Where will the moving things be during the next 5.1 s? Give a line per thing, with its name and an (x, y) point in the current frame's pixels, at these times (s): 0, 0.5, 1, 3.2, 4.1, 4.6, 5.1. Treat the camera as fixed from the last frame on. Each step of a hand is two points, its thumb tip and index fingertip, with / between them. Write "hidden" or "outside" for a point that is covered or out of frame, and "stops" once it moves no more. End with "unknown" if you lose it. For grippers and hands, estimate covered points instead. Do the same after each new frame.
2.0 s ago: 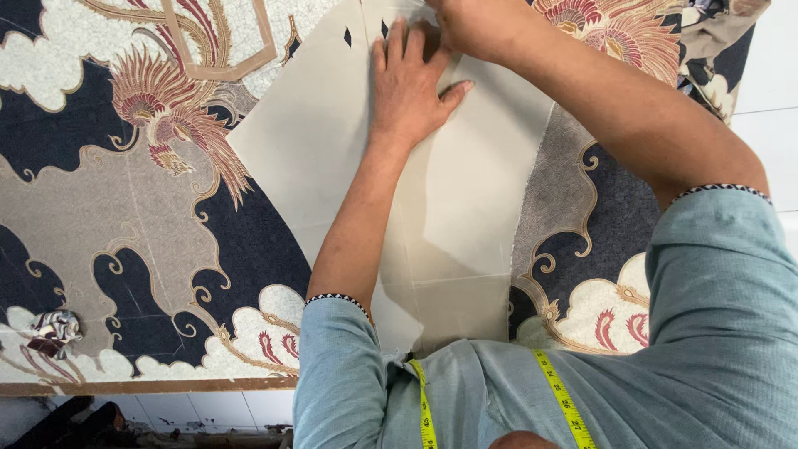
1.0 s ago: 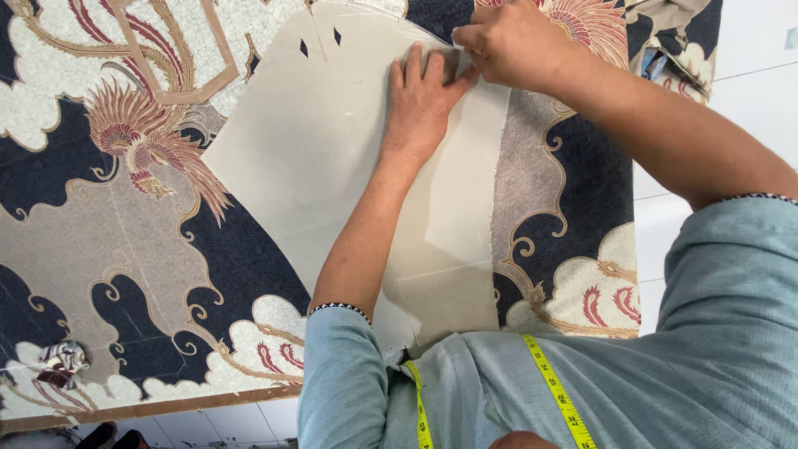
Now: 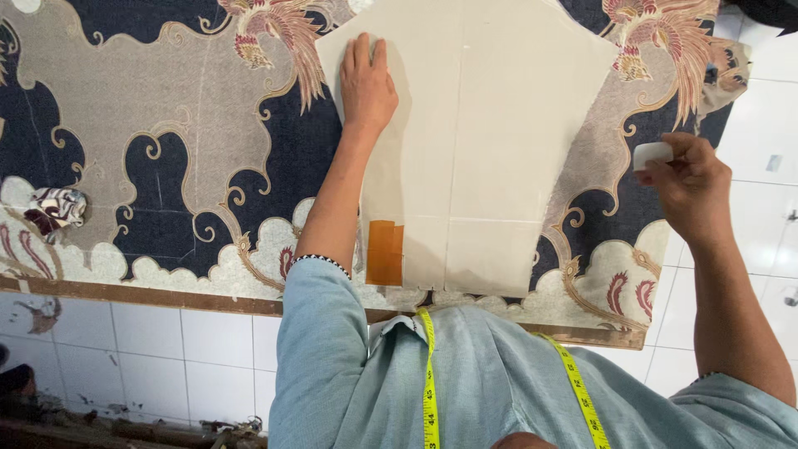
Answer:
white tailor's chalk: (652, 156) (446, 72) (321, 33) hidden hidden hidden outside
left hand: (386, 73)/(381, 41) (384, 74)/(371, 42) (390, 69)/(379, 44) (415, 44)/(412, 10) (441, 29)/outside (438, 32)/(455, 5) (435, 39)/outside
right hand: (653, 161)/(661, 148) (437, 75)/(441, 68) (339, 40)/(320, 26) unknown

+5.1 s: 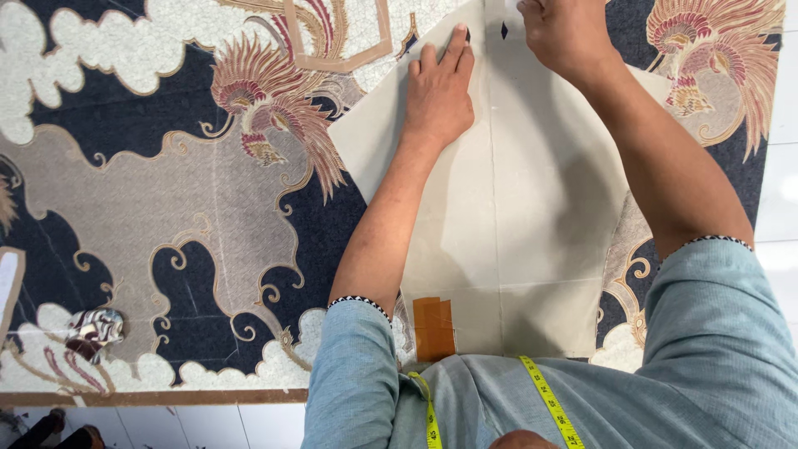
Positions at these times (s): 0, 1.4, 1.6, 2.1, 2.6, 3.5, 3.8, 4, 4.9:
cardboard sleeve pattern with orange tape: (494, 178) (495, 206) (498, 239) (497, 300) (501, 318) (501, 325) (500, 320) (502, 326) (498, 313)
white tailor's chalk: (525, 4) (570, 259) (581, 268) (631, 338) (622, 365) (576, 371) (552, 368) (537, 366) (542, 362)
left hand: (453, 94)/(465, 48) (418, 291)/(409, 282) (422, 300)/(408, 286) (418, 294)/(405, 282) (420, 298)/(408, 284) (418, 291)/(408, 279) (416, 288)/(405, 276) (419, 291)/(407, 280) (414, 284)/(401, 271)
right hand: (534, 7)/(532, 5) (569, 251)/(576, 254) (581, 257)/(588, 260) (636, 335)/(641, 337) (626, 363)/(631, 365) (578, 371)/(584, 367) (553, 369)/(560, 362) (538, 367)/(546, 358) (543, 362)/(548, 354)

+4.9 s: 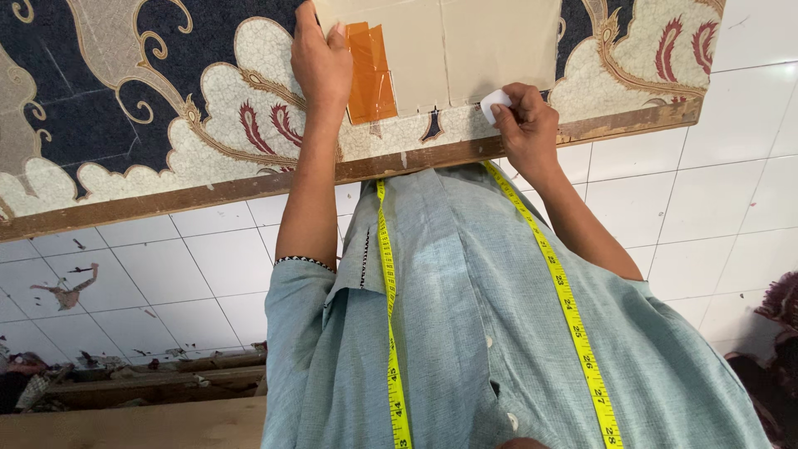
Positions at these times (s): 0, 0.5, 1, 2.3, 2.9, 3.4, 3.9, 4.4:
white tailor's chalk: (495, 106) (487, 104) (482, 102) (462, 115) (493, 122) (497, 102) (544, 92) (546, 94)
left hand: (338, 21)/outside (340, 24)/outside (341, 23)/outside (344, 23)/(316, 0) (343, 22)/outside (341, 16)/outside (338, 6)/outside (342, 7)/outside
right hand: (496, 105)/(502, 95) (487, 106)/(497, 91) (482, 104)/(493, 89) (465, 117)/(460, 105) (492, 122)/(496, 109) (496, 104)/(502, 89) (544, 91)/(555, 76) (547, 93)/(556, 79)

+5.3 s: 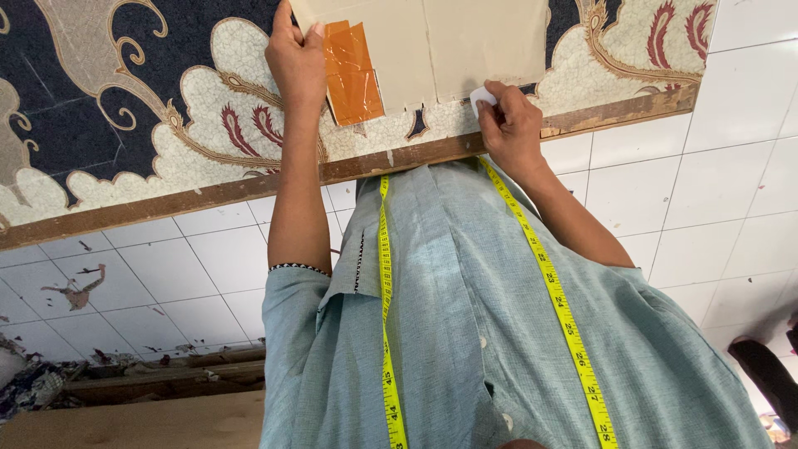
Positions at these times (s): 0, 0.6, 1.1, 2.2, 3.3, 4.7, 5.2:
cardboard sleeve pattern with orange tape: (428, 45) (427, 46) (425, 45) (407, 53) outside outside outside
white tailor's chalk: (483, 100) (465, 101) (461, 101) (549, 89) hidden hidden hidden
left hand: (321, 12)/outside (320, 15)/outside (320, 7)/outside outside/(302, 22) outside outside outside
right hand: (481, 102)/(488, 89) (464, 106)/(466, 88) (462, 102)/(462, 91) (551, 86)/(556, 72) (316, 241)/(316, 239) (0, 203)/outside (92, 105)/(90, 99)

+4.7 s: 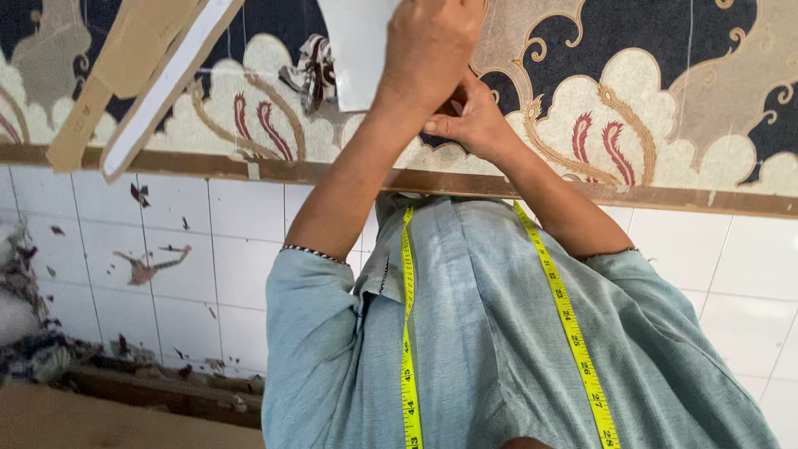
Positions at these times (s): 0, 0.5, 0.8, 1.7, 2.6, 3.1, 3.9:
cardboard sleeve pattern with orange tape: (359, 44) (414, 36) (423, 14) outside (390, 16) (385, 47) (386, 25)
patterned cloth-wrapped weight: (312, 72) (312, 72) (278, 63) (191, 40) stops
left hand: (459, 22)/outside (360, 72)/(363, 40) (332, 81)/(330, 49) (250, 75)/(239, 54) (317, 86)/(310, 82) (312, 81)/(309, 78) (313, 95)/(303, 89)
right hand: (431, 123)/(434, 71) (508, 75)/(482, 74) (496, 75)/(506, 57) (458, 92)/(470, 53) (466, 89)/(484, 60) (473, 74)/(490, 43) (470, 83)/(483, 59)

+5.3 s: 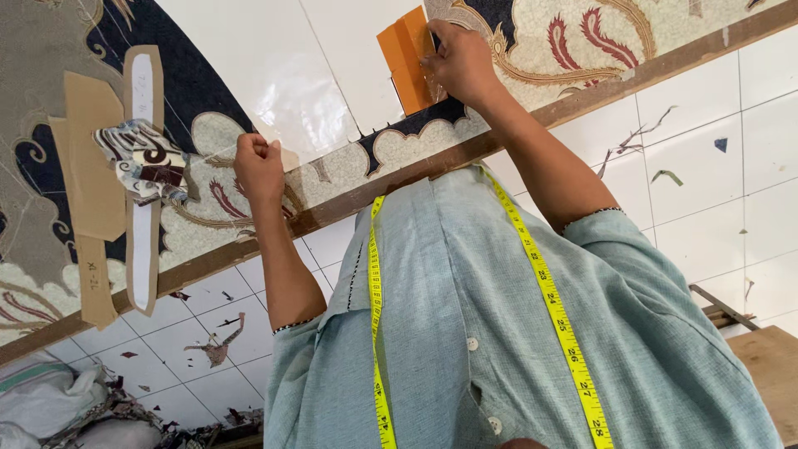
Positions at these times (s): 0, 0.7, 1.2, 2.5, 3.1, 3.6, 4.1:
cardboard sleeve pattern with orange tape: (312, 56) (321, 63) outside outside outside (333, 80) (336, 82)
left hand: (277, 143)/(266, 144) (286, 151)/(277, 154) (288, 144)/(275, 149) (289, 151)/(276, 154) stops
right hand: (423, 60)/(427, 27) (430, 67)/(429, 37) (425, 59)/(428, 20) (428, 69)/(427, 31) (416, 117)/(428, 58) (420, 115)/(431, 58) (411, 114)/(420, 54)

